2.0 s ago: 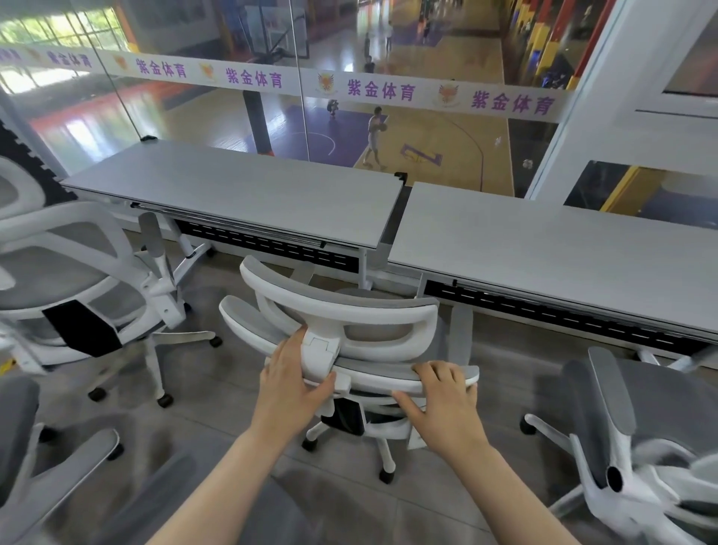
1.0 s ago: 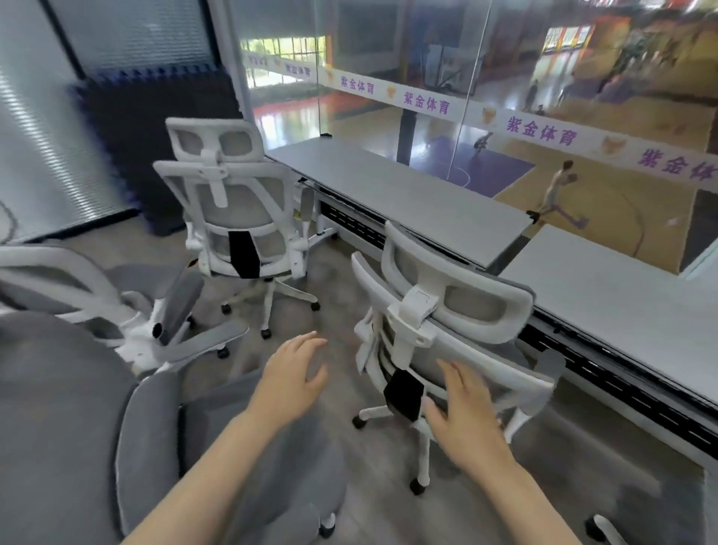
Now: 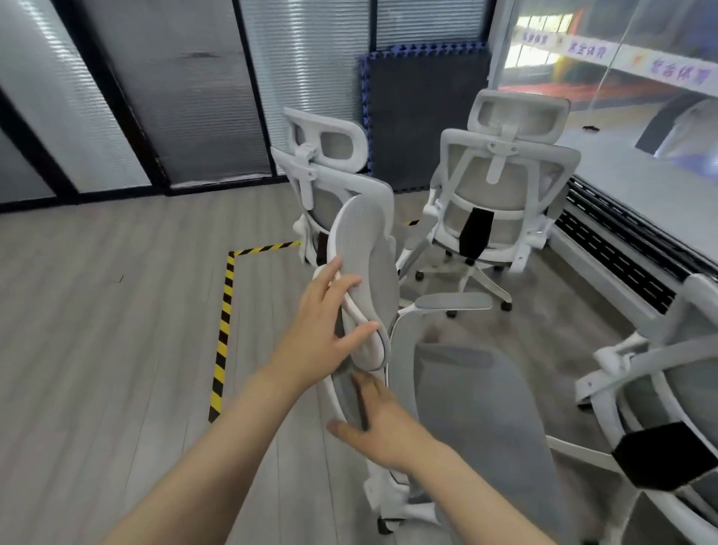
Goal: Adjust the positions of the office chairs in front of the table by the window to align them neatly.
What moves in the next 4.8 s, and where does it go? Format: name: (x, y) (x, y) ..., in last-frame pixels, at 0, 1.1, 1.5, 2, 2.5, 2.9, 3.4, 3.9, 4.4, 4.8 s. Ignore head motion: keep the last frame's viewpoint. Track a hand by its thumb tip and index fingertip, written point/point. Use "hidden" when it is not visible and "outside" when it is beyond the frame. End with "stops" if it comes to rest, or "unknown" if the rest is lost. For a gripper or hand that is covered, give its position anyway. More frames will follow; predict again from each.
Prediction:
white office chair with gray mesh: (387, 376) (427, 423) (447, 460) (497, 540) outside outside outside outside (531, 534) (517, 520)
left hand: (376, 323)/(365, 280) (431, 383)/(427, 346) (479, 428)/(455, 374) outside/(567, 514) outside outside/(647, 544) outside outside outside/(620, 461) outside/(545, 446)
right hand: (326, 420)/(349, 363) (401, 490)/(425, 468) (470, 533)/(493, 532) outside outside outside outside outside outside outside

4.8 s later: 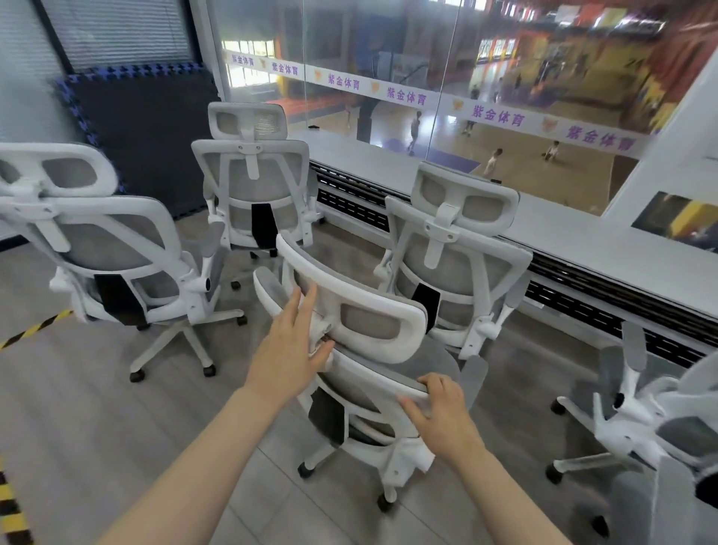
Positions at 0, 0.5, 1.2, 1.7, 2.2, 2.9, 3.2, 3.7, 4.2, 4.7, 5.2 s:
white office chair with gray mesh: (359, 382) (351, 366) stops
left hand: (332, 339)/(311, 282) (242, 381)/(238, 339) (55, 355)/(54, 329) outside outside outside outside outside (78, 100)/(86, 97) (158, 102)/(167, 100) (192, 117)/(203, 118)
right hand: (398, 395)/(416, 387) (313, 428)/(315, 402) (169, 326)/(180, 299) (69, 273)/(77, 257) outside outside outside (16, 111)/(36, 111) (115, 110)/(129, 110) (166, 112)/(177, 114) (178, 127)/(184, 128)

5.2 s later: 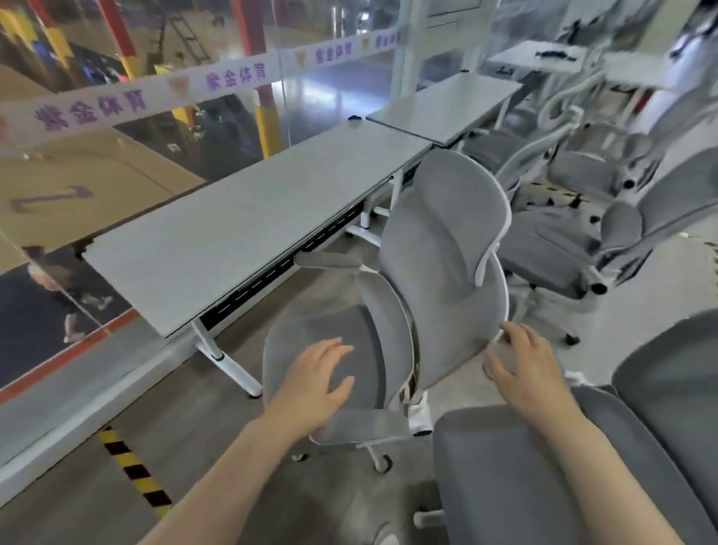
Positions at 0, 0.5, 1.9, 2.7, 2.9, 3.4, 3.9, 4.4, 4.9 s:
white office chair with gray mesh: (398, 326) (406, 309) (397, 351) (414, 310) (412, 293) (405, 272) (410, 277) (414, 281) (413, 275)
left hand: (353, 373)/(353, 342) (496, 346)/(465, 300) (400, 417)/(414, 354) (413, 348)/(426, 298) (411, 319)/(423, 276) (395, 284)/(415, 248) (397, 290)/(420, 251) (411, 287)/(426, 251) (413, 287)/(422, 253)
right hand: (489, 356)/(502, 331) (492, 261)/(500, 254) (464, 330)/(474, 326) (463, 285)/(484, 277) (457, 263)/(476, 256) (446, 235)/(465, 231) (454, 243)/(471, 238) (461, 237)/(477, 232) (456, 236)/(476, 231)

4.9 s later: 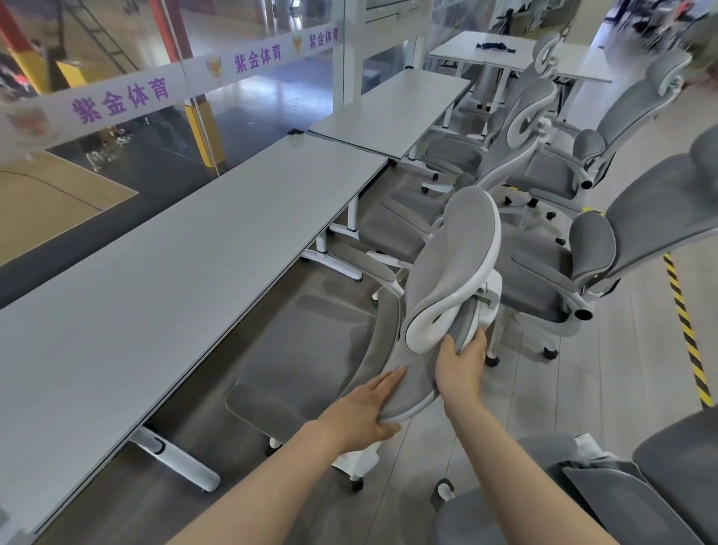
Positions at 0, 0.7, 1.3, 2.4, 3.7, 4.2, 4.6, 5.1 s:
white office chair with gray mesh: (387, 337) (369, 372) stops
white office chair with gray mesh: (617, 500) (617, 500) (617, 500) outside outside outside outside outside
left hand: (400, 424)/(406, 364) (398, 536)/(403, 473) outside outside outside outside outside outside
right hand: (449, 336)/(471, 322) outside outside outside outside outside outside outside

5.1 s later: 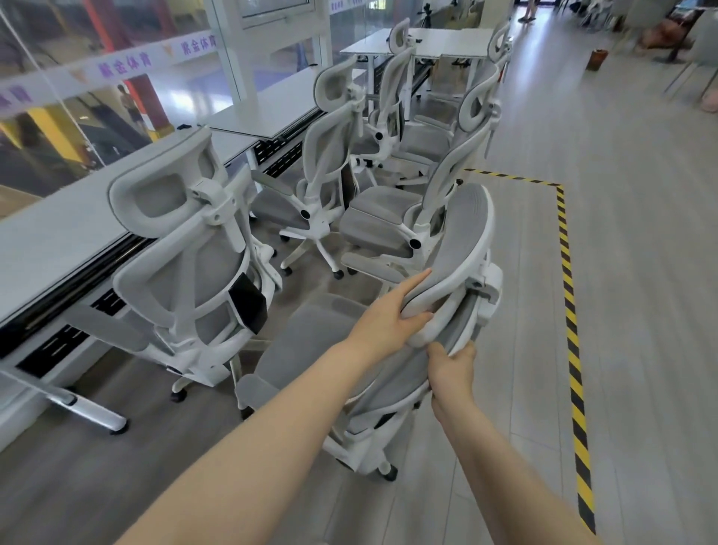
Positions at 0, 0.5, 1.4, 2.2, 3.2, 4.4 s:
white office chair with gray mesh: (387, 365) (375, 338) (358, 320) (353, 309) (278, 339) (278, 339)
left hand: (433, 315)/(431, 268) (421, 278)/(415, 241) (395, 260)/(391, 225) (396, 239)/(393, 199) (550, 174)/(540, 154) (480, 135)/(472, 127)
right hand: (433, 341)/(455, 329) (425, 308)/(435, 298) (403, 290)/(421, 283) (413, 279)/(429, 274) (609, 201)/(616, 198) (488, 104)/(492, 95)

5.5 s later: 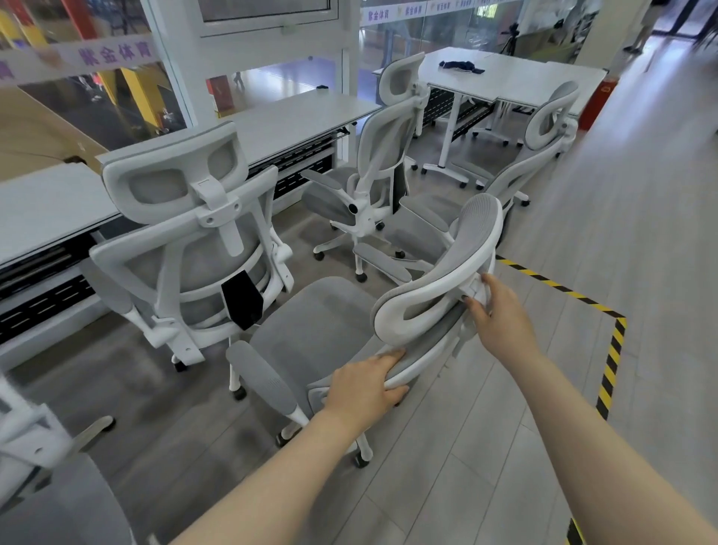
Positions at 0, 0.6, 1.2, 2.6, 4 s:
white office chair with gray mesh: (196, 264) (196, 264) (196, 264) (233, 248) (233, 253)
left hand: (407, 379)/(404, 342) (402, 365)/(394, 334) (163, 247)/(149, 231) (189, 223)/(182, 218) (178, 237)/(159, 219)
right hand: (468, 296)/(483, 274) (480, 218)/(495, 194) (231, 190)/(249, 168) (228, 171)/(247, 173) (226, 145)/(246, 138)

